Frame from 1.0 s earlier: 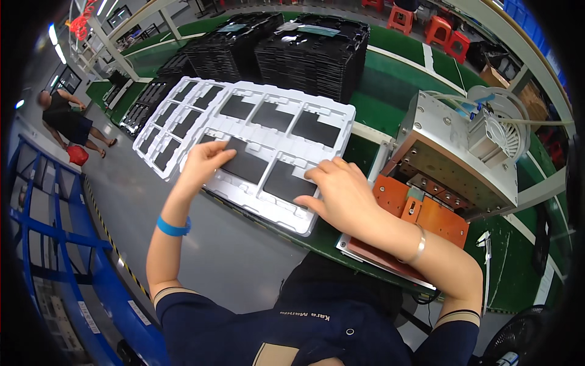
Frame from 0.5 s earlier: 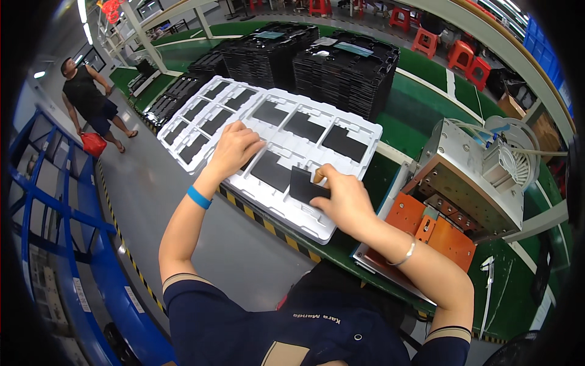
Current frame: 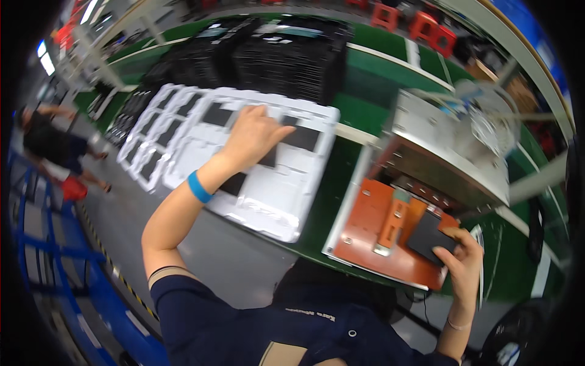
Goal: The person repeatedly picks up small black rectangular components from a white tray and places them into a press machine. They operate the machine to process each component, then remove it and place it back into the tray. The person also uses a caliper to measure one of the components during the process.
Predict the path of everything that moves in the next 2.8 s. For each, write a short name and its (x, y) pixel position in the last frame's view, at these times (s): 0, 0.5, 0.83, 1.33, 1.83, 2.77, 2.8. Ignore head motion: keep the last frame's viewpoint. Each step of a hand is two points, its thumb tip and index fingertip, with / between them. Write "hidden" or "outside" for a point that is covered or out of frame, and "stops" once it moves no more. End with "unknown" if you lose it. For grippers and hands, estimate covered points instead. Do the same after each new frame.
black rectangular component: (430, 238) (404, 241) (402, 242) (408, 243) (411, 226) (409, 230) (407, 229)
left hand: (284, 133)/(268, 137) (369, 262)/(383, 247) (370, 266)/(389, 249) (370, 262)/(387, 247) (370, 259)/(391, 236) (374, 261)/(390, 239) (373, 262)/(391, 241)
right hand: (432, 249)/(441, 232) (409, 237)/(411, 223) (410, 238)/(411, 217) (408, 261)/(421, 239) (408, 248)/(420, 230) (408, 251)/(420, 237) (408, 251)/(419, 238)

